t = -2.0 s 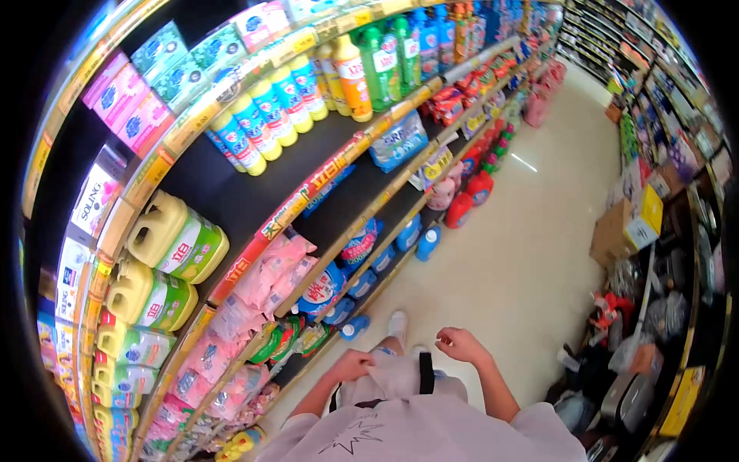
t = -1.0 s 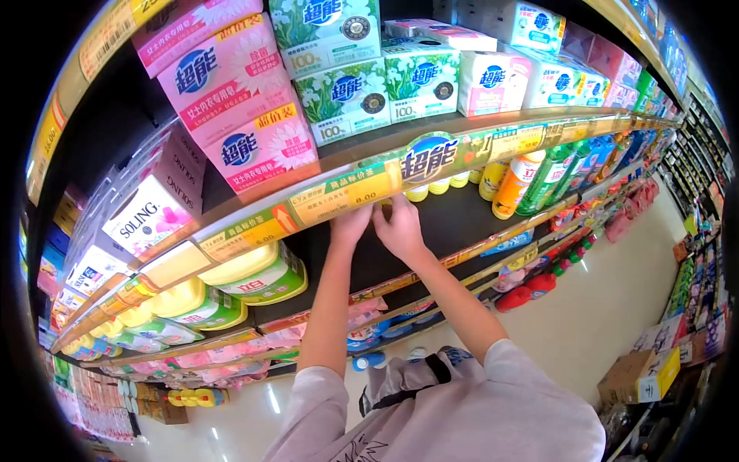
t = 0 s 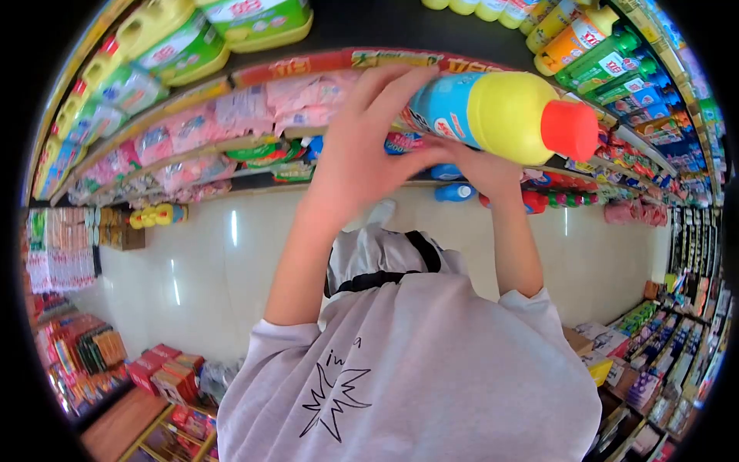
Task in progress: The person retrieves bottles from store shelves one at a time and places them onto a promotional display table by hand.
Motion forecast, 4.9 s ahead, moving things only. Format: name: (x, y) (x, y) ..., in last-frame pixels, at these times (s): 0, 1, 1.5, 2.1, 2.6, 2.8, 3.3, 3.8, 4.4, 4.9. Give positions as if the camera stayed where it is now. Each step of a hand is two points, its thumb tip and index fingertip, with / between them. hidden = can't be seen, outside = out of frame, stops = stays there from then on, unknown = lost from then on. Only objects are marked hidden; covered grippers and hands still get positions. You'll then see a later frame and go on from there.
yellow bottle with red cap and blue label: (491, 113) (153, 397) (158, 406) (114, 366) (93, 352) (87, 348) (69, 327) (72, 331) (69, 337) (65, 340)
left hand: (441, 145)/(435, 72) (196, 435)/(191, 433) (172, 406)/(161, 403) (124, 365)/(120, 364) (100, 349)/(99, 351) (92, 344)/(92, 346) (76, 326)/(74, 327) (76, 329)/(75, 331) (74, 336)/(74, 338) (68, 336)/(68, 337)
right hand: (421, 139)/(452, 91) (170, 403)/(154, 383) (170, 411)/(157, 400) (119, 370)/(112, 361) (96, 355)/(93, 350) (90, 350)/(87, 345) (72, 329)/(69, 327) (74, 331)/(72, 330) (70, 340)/(69, 338) (65, 340)/(63, 339)

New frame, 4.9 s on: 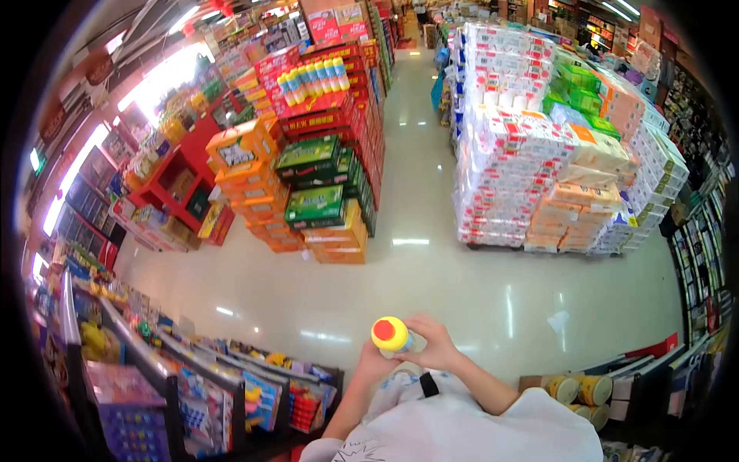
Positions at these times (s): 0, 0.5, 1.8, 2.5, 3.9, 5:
yellow bottle with red cap and blue label: (393, 336) (351, 219) (367, 83) (321, 71) (303, 82) (302, 81)
left hand: (408, 354)/(401, 332) (372, 267)/(368, 252) (374, 116)/(369, 114) (329, 95)/(322, 90) (310, 99)/(304, 97) (308, 99)/(306, 98)
right hand: (397, 354)/(398, 326) (358, 252)/(364, 234) (369, 101)/(371, 94) (324, 83)/(323, 77) (313, 98)/(314, 95) (311, 96)/(315, 97)

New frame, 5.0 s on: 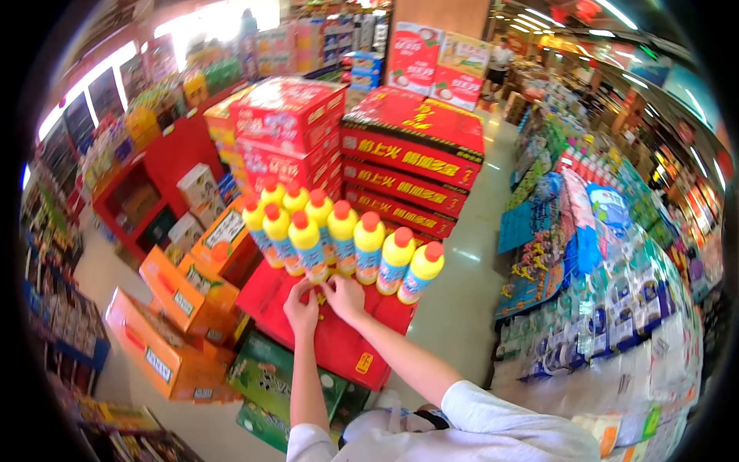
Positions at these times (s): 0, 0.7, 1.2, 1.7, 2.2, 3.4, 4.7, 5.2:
left hand: (312, 292)/(309, 282) (343, 307)/(342, 300) outside outside unknown
right hand: (322, 283)/(331, 286) (479, 408)/(478, 405) outside outside unknown

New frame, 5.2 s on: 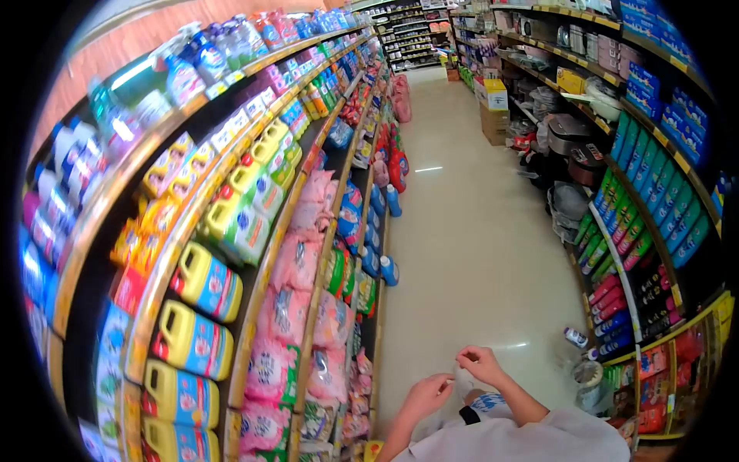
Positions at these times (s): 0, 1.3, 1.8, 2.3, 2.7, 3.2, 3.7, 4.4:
yellow bottle with red cap and blue label: hidden (292, 128) (292, 128) (297, 128) (302, 117) (328, 117) (326, 207) (392, 310)
left hand: (452, 385)/(454, 377) (344, 163)/(344, 161) (299, 123)/(294, 121) (295, 128)/(286, 130) (305, 124)/(295, 123) (329, 135)/(314, 127) (341, 223)/(318, 227) (387, 309)/(392, 327)
right hand: (460, 358)/(459, 358) (345, 145)/(345, 147) (306, 122)/(304, 119) (299, 129)/(297, 122) (306, 126)/(305, 120) (328, 132)/(316, 125) (328, 221)/(315, 221) (391, 298)/(381, 318)

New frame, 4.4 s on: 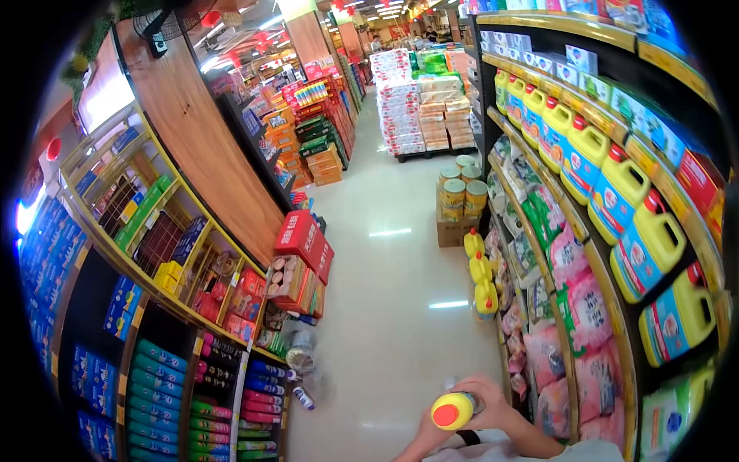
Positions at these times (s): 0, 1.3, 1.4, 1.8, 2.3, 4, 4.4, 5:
yellow bottle with red cap and blue label: (454, 410) (362, 187) (365, 183) (352, 153) (345, 147) (343, 102) (345, 99) (346, 94)
left hand: (466, 417)/(459, 399) (364, 198)/(359, 183) (367, 198)/(363, 187) (356, 168)/(354, 162) (351, 158)/(350, 157) unknown
right hand: (451, 419)/(456, 390) (349, 199)/(353, 187) (351, 193)/(355, 182) (342, 153)/(344, 148) (337, 145)/(340, 144) (340, 105)/(341, 102) (340, 100)/(342, 98) (342, 96)/(343, 93)

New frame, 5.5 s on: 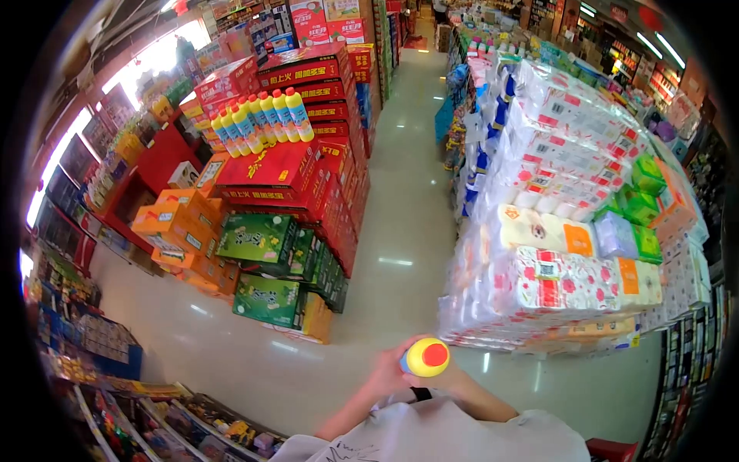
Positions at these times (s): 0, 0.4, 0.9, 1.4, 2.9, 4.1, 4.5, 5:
yellow bottle with red cap and blue label: (425, 358) (398, 290) (311, 208) (256, 182) (257, 128) (256, 126) (256, 126) hidden
left hand: (425, 372)/(427, 339) (404, 321)/(398, 290) (334, 245)/(327, 222) (283, 211)/(279, 198) (272, 151)/(266, 149) (264, 156)/(257, 153) (256, 274)/(265, 271) (310, 414)/(311, 404)
right hand: (404, 379)/(407, 348) (385, 323)/(383, 300) (319, 244)/(320, 227) (280, 223)/(273, 200) (276, 146)/(276, 139) (273, 153)/(272, 148) (264, 177)/(263, 176) (306, 369)/(303, 372)

